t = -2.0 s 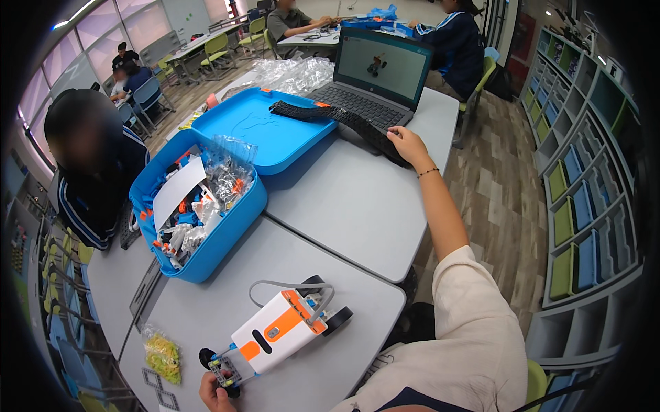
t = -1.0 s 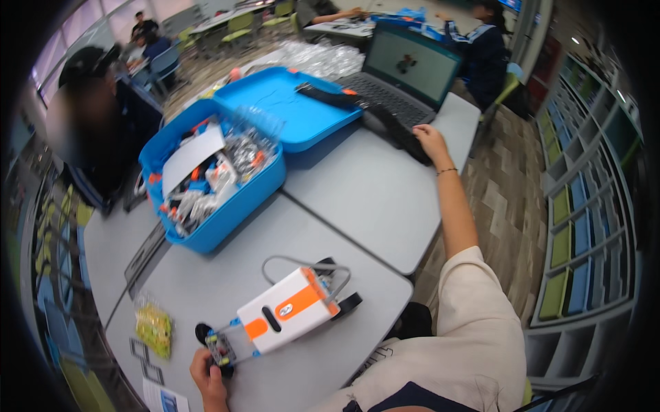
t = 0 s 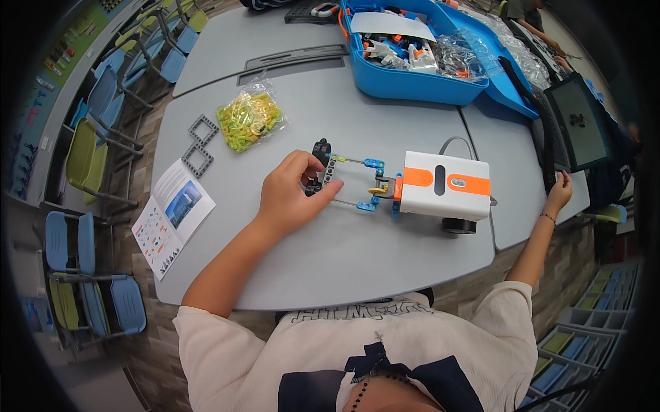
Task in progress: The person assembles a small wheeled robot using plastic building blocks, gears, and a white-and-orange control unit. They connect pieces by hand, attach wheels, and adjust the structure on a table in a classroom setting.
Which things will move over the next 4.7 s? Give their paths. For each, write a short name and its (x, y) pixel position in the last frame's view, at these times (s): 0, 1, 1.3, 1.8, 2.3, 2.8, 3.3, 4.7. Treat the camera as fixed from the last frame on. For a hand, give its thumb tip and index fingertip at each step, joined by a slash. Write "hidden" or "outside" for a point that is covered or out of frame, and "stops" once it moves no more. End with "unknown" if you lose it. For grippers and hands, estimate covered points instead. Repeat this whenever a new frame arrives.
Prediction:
white-and-orange robot body: (441, 187) (443, 184) (443, 174) (431, 177) (435, 177) (444, 179) (438, 177) (437, 178)
gray frame assembly with axles and wheel: (324, 172) (331, 184) (339, 179) (347, 182) (342, 180) (344, 181) (344, 182) (348, 187)
black wheel: (322, 150) (325, 162) (342, 159) (346, 159) (349, 160) (352, 161) hidden hidden
left hand: (333, 183)/(318, 172) (312, 177)/(324, 182) (324, 174)/(328, 180) (332, 178)/(329, 181) (326, 174)/(320, 180) (326, 171)/(324, 178) (330, 175)/(327, 171) (351, 194)/(344, 134)
right hand: (561, 170)/(563, 169) (446, 220)/(474, 163) (443, 214)/(476, 158) (430, 213)/(466, 157) (439, 213)/(472, 156) (447, 214)/(475, 160) (441, 215)/(469, 162) (428, 216)/(466, 156)

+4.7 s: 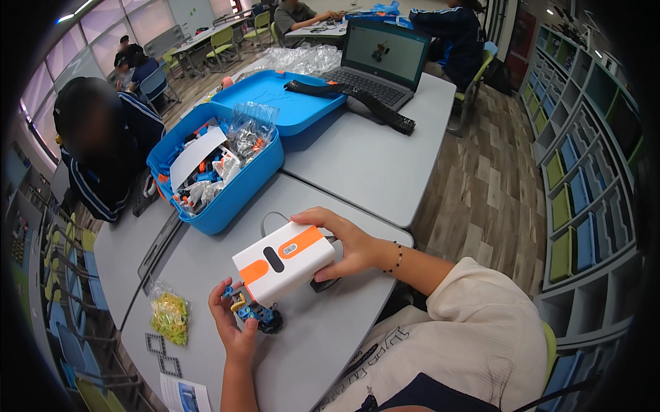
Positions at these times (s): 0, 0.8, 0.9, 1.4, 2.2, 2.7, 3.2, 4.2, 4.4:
white-and-orange robot body: (283, 263) (286, 259) (291, 254) (300, 209) (312, 184) (313, 186) (307, 194) (305, 203) (304, 203)
gray frame assembly with axles and wheel: (254, 313) (253, 314) (253, 315) (254, 262) (244, 204) (244, 212) (254, 231) (259, 252) (252, 252)
left hand: (255, 320)/(222, 281) (262, 323)/(216, 278) (257, 321)/(211, 277) (235, 301)/(218, 273) (261, 249)/(226, 228) (273, 265)/(238, 231) (283, 273)/(282, 269) (280, 273)/(279, 266) (273, 273)/(269, 264)
right hand: (317, 280)/(293, 219) (320, 278)/(298, 216) (323, 274)/(304, 209) (327, 202)/(325, 168) (342, 168)/(328, 171) (343, 175)/(335, 176) (339, 187)/(337, 166) (332, 196)/(331, 164) (325, 203)/(325, 166)

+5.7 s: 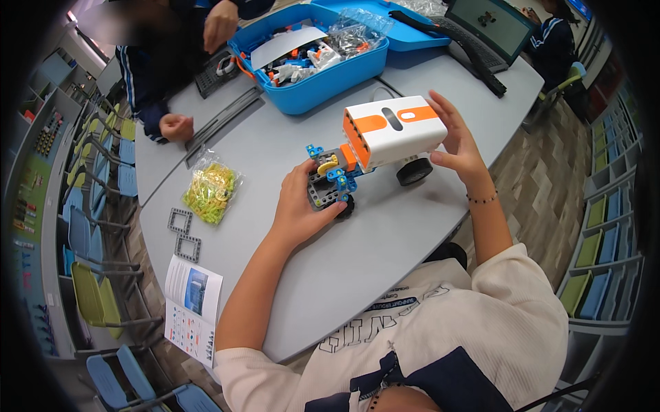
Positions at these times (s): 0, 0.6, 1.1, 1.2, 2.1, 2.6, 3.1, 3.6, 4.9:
white-and-orange robot body: (392, 136) (394, 138) (403, 141) (408, 139) (409, 148) (396, 196) (388, 211) (375, 210) (367, 199)
gray frame assembly with axles and wheel: (326, 192) (332, 197) (357, 223) (366, 221) (377, 238) (365, 250) (354, 266) (339, 263) (260, 261)
black wheel: hidden hidden hidden hidden hidden hidden hidden (311, 269) (243, 262)
left hand: (338, 206)/(313, 161) (345, 207)/(321, 167) (343, 190)/(351, 187) (348, 190)/(355, 191) (362, 197)/(370, 210) (352, 197)/(366, 212) (343, 214)/(357, 226) (330, 201)/(349, 208) (322, 272)/(319, 281)
right hand: (429, 158)/(431, 92) (387, 206)/(383, 192) (413, 196)/(410, 187) (413, 207)/(409, 193) (447, 200)/(449, 176) (368, 192)/(362, 184) (360, 202)/(354, 195) (347, 188)/(345, 184) (395, 213)/(394, 195)

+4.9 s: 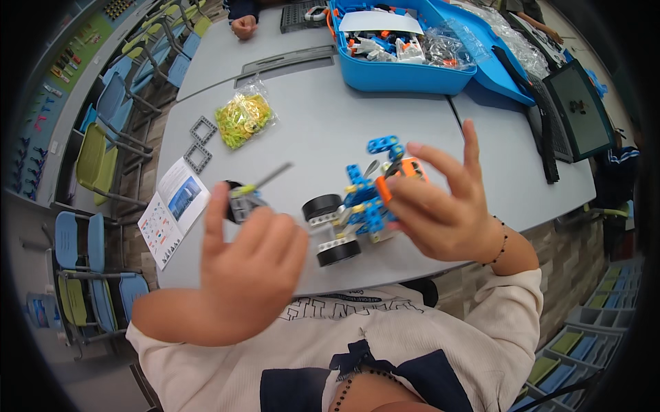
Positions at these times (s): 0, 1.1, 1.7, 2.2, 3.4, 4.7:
white-and-orange robot body: (371, 201) (420, 156) outside stops
gray frame assembly with axles and wheel: (245, 203) (266, 170) (284, 211) (290, 232) (291, 242) (305, 331)
black wheel: (231, 196) (250, 190) (273, 228) (298, 224) (291, 256) (323, 326)
left hand: (294, 242)/(286, 248) (230, 156)/(246, 165) (262, 191)/(279, 199) (276, 196)/(289, 209) (268, 210)/(286, 230) (289, 308)/(250, 299)
right hand: (389, 228)/(397, 212) (457, 150)/(457, 111) (306, 245)/(287, 215) (292, 239)/(294, 207) (306, 259)/(295, 239) (332, 339)/(290, 315)

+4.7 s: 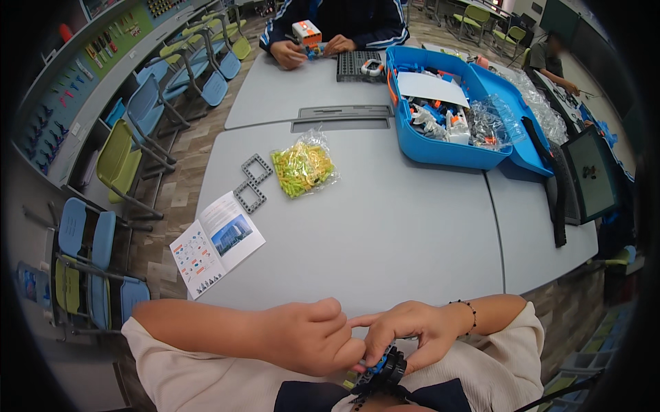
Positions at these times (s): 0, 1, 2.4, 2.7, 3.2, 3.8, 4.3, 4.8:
gray frame assembly with axles and wheel: (377, 373) (375, 251) (398, 344) (397, 343) (397, 208) (373, 244) (385, 296) (373, 305)
black wheel: (393, 368) (395, 236) (414, 340) (413, 340) (421, 199) (373, 243) (369, 272) (358, 280)
left hand: (360, 355)/(328, 348) (359, 243)/(348, 233) (372, 339)/(347, 334) (366, 340)/(339, 335) (347, 174)/(335, 143) (374, 257)/(375, 227) (366, 281)/(381, 258) (355, 260)/(371, 278)
right hand: (398, 377)/(369, 361) (399, 286)/(369, 215) (391, 356)/(396, 340) (391, 356)/(394, 342) (393, 209)/(407, 176) (388, 256)/(382, 223) (393, 271)/(385, 263) (378, 293)/(385, 286)

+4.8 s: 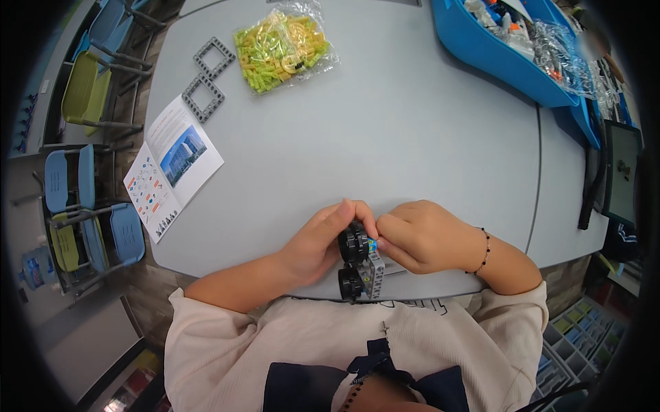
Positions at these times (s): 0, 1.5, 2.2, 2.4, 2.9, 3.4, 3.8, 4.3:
gray frame assembly with axles and wheel: (371, 271) (373, 264) (371, 283) (371, 282) (417, 237) (379, 231) (376, 246) (372, 260)
black wheel: (354, 243) (361, 240) (340, 247) (338, 239) (233, 188) (333, 203) (340, 176) (340, 176)
left hand: (353, 207)/(373, 231) (387, 249)/(381, 209) (353, 239)/(343, 236) (357, 231)/(342, 231) (268, 148)/(268, 169) (344, 199)/(353, 177) (373, 237)/(392, 213) (383, 277)/(380, 255)
right hand: (380, 247)/(392, 239) (384, 246)/(390, 236) (374, 259)/(400, 252) (374, 258)/(401, 251) (398, 229)/(414, 230) (399, 215)/(409, 215) (397, 228)/(396, 222) (393, 256)/(406, 252)

